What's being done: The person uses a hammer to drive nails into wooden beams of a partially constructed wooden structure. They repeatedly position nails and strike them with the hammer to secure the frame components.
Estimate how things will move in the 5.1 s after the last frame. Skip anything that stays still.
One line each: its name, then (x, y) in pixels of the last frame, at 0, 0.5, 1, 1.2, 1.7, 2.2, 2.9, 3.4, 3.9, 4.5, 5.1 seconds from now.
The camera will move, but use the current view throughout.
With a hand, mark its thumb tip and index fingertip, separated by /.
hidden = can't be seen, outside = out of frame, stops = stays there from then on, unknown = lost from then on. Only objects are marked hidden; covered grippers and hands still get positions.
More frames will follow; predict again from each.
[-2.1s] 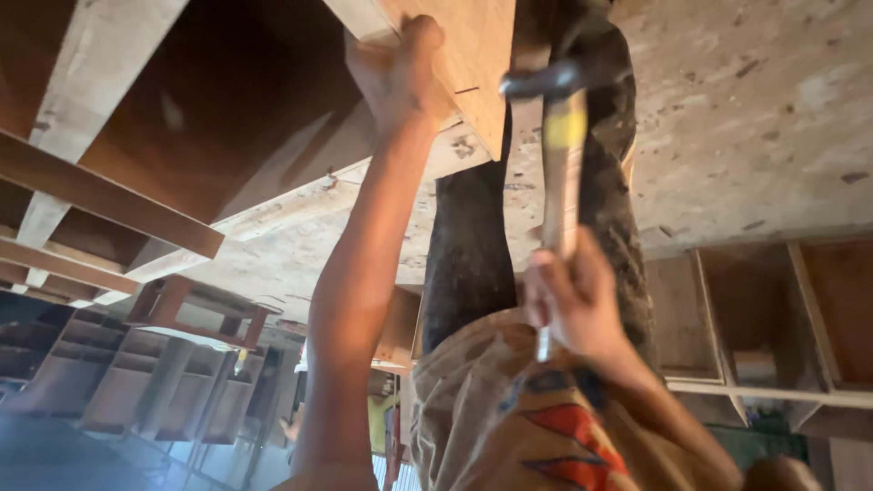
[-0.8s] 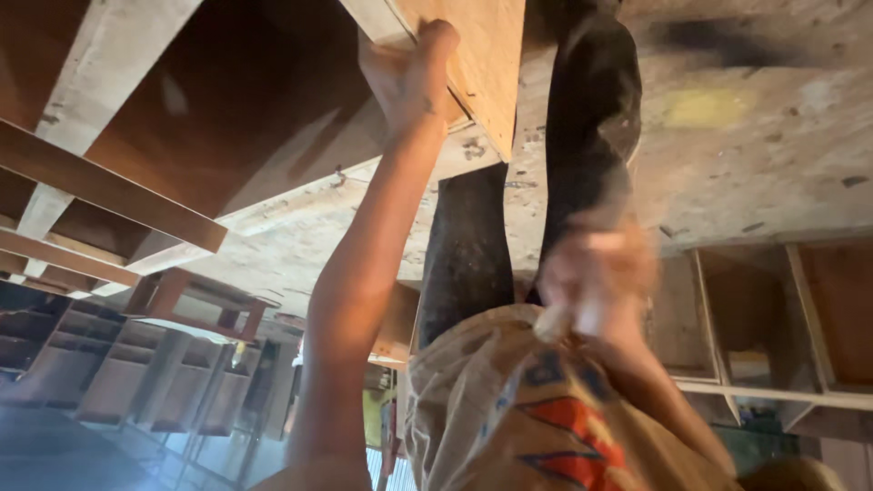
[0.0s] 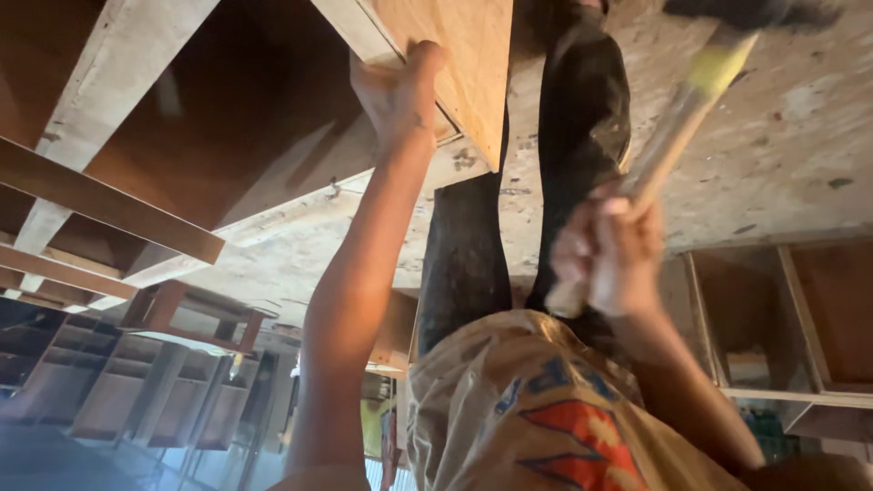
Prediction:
wooden-handled hammer with yellow tape: (689, 116) (553, 151) (539, 154) (525, 160) (527, 156) (537, 159) (531, 180) (646, 157) (566, 167) (529, 132) (545, 110)
left hand: (429, 44)/(413, 30) (426, 42)/(411, 29) (431, 48)/(417, 40) (430, 46)/(420, 45) (430, 47)/(420, 45) (438, 51)/(423, 35) (436, 53)/(421, 40) (347, 11)/outside (345, 15)/outside (415, 19)/outside (363, 113)/(363, 85)
right hand: (585, 211)/(570, 209) (543, 225)/(542, 228) (538, 223)/(538, 227) (540, 222)/(541, 222) (543, 223)/(539, 229) (529, 236)/(531, 234) (532, 245)/(536, 248) (628, 222)/(623, 233) (560, 228)/(554, 236) (505, 218)/(513, 218) (507, 204)/(514, 199)

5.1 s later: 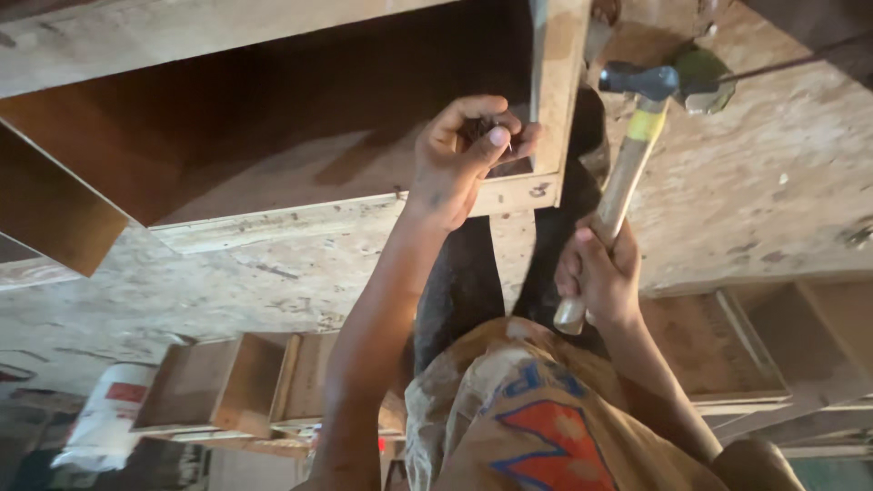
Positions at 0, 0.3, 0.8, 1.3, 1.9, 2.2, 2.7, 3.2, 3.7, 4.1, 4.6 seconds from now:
wooden-handled hammer with yellow tape: (632, 160) (636, 159) (638, 160) (631, 169) (559, 165) (548, 165) (625, 154) (577, 168) (571, 174) (561, 175) (692, 189)
thin metal nail: (507, 143) (511, 134) (517, 119) (524, 103) (524, 93) (518, 98) (533, 98) stops
small bunch of dark nails: (484, 128) (505, 141) hidden hidden hidden hidden hidden hidden hidden hidden hidden
left hand: (502, 134)/(502, 109) (532, 150)/(534, 141) (493, 126)/(492, 122) (521, 101)/(515, 90) (511, 94)/(523, 69) (507, 89)/(523, 67) (392, 22)/(385, 47) (482, 11)/outside (482, 18)/(473, 29) (478, 18)/(470, 37) (473, 15)/(458, 42)
right hand: (584, 231)/(584, 227) (590, 229)/(591, 224) (595, 224)/(595, 228) (591, 230)/(591, 232) (552, 235)/(538, 238) (544, 232)/(538, 240) (595, 224)/(578, 225) (555, 233)/(543, 238) (571, 239)/(558, 241) (564, 231)/(550, 235) (590, 229)/(574, 223)

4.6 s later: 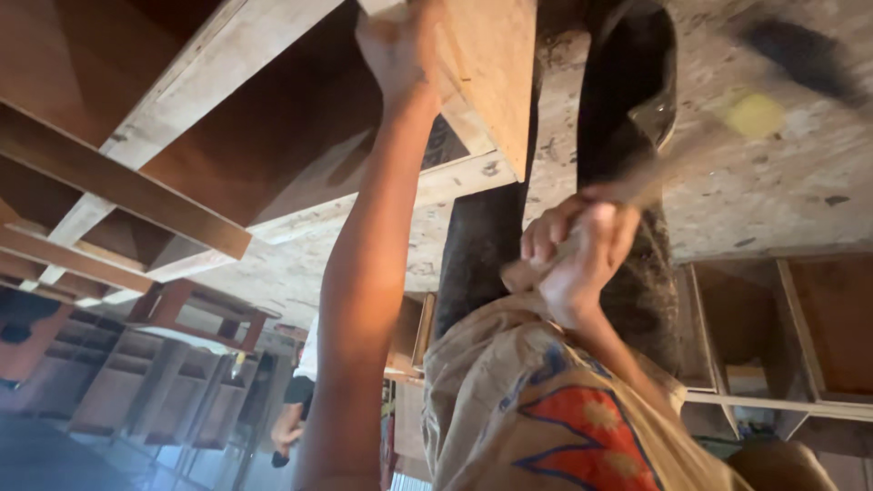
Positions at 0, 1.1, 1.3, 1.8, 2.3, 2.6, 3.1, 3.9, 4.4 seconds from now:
wooden-handled hammer with yellow tape: (703, 146) (537, 147) (580, 126) (627, 144) (615, 135) (615, 132) (606, 134) (616, 129) (490, 221)
small bunch of dark nails: hidden hidden hidden hidden (410, 117) (424, 141) (416, 146) (388, 136) (317, 129)
left hand: outside/(423, 29) (434, 16)/(432, 29) (436, 16)/(430, 27) (396, 43)/(406, 27) (400, 113)/(392, 93) (406, 134)/(406, 124) (398, 151)/(399, 144) (401, 144)/(404, 131) (324, 137)/(331, 128)
right hand: (568, 208)/(558, 201) (537, 197)/(531, 202) (554, 204)/(540, 213) (614, 207)/(602, 215) (606, 199)/(590, 208) (605, 194)/(589, 206) (588, 199)/(588, 209) (590, 198)/(594, 206) (501, 287)/(506, 276)

